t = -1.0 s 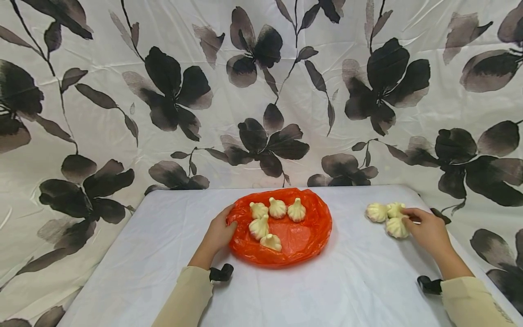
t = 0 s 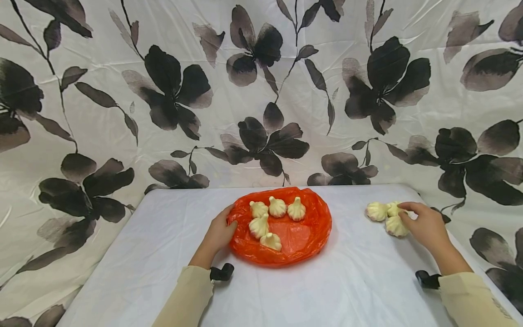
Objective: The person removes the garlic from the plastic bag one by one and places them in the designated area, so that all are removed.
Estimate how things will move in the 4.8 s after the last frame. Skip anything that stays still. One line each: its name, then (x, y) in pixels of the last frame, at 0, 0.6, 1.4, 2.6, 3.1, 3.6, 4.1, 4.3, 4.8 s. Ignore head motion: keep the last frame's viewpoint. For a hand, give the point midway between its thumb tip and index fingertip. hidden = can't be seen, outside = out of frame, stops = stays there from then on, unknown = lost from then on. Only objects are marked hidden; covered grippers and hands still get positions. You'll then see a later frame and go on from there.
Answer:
right hand: (389, 208) (359, 196) (320, 191) (290, 193) (287, 197) (287, 202) (288, 201) (288, 199) (293, 196)

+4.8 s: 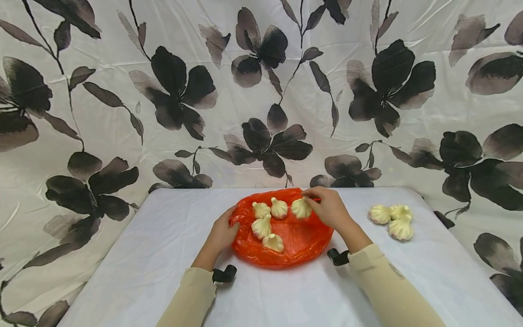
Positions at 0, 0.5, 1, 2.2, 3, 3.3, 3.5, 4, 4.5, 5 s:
white garlic bulb: (302, 208) (316, 208) (332, 211) (373, 221) (382, 228) stops
right hand: (295, 197) (310, 196) (327, 198) (367, 209) (376, 215) (378, 216) (377, 217) (375, 215) (365, 210) (343, 207)

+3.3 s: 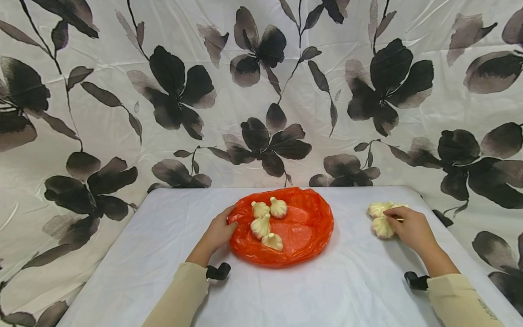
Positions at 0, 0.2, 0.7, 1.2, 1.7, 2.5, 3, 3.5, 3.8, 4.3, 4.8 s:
right hand: (376, 215) (376, 216) (373, 214) (363, 209) (342, 206) (313, 206) (300, 208) (284, 216) (276, 221) (265, 228) (261, 237)

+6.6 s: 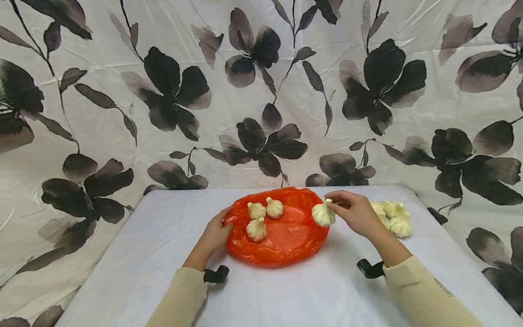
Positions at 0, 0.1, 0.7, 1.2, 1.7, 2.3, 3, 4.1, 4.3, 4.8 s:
white garlic bulb: (324, 214) (328, 214) (358, 216) (378, 225) (395, 233) (400, 237) (403, 244) (401, 246) stops
right hand: (317, 201) (321, 200) (352, 202) (374, 210) (388, 220) (394, 223) (397, 230) (391, 230) (386, 228) (353, 220)

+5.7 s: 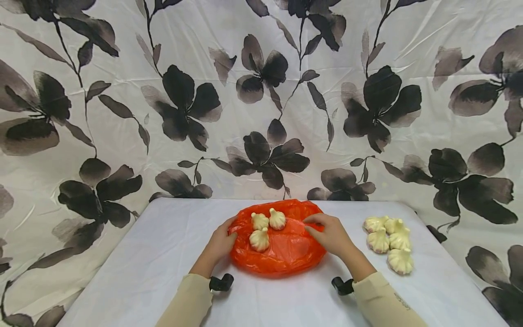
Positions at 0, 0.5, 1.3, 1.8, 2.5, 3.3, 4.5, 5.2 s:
white garlic bulb: (259, 240) (259, 240) (259, 240) (257, 240) (267, 237) (302, 231) (357, 244) (371, 251)
right hand: (295, 224) (277, 224) (255, 227) (251, 230) (261, 225) (296, 219) (350, 231) (363, 239)

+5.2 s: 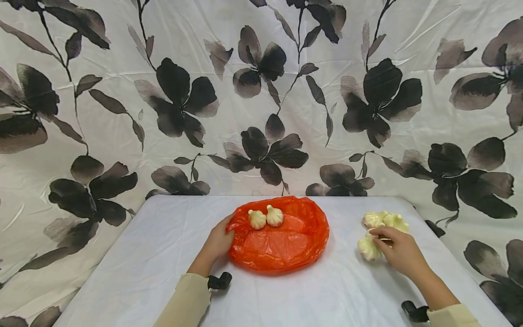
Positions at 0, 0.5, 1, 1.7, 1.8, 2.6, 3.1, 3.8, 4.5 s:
white garlic bulb: (370, 247) (374, 251) (376, 252) (373, 252) (373, 252) (375, 252) stops
right hand: (363, 236) (367, 239) (370, 240) (362, 240) (362, 240) (363, 240) (352, 235) (313, 221) (286, 206)

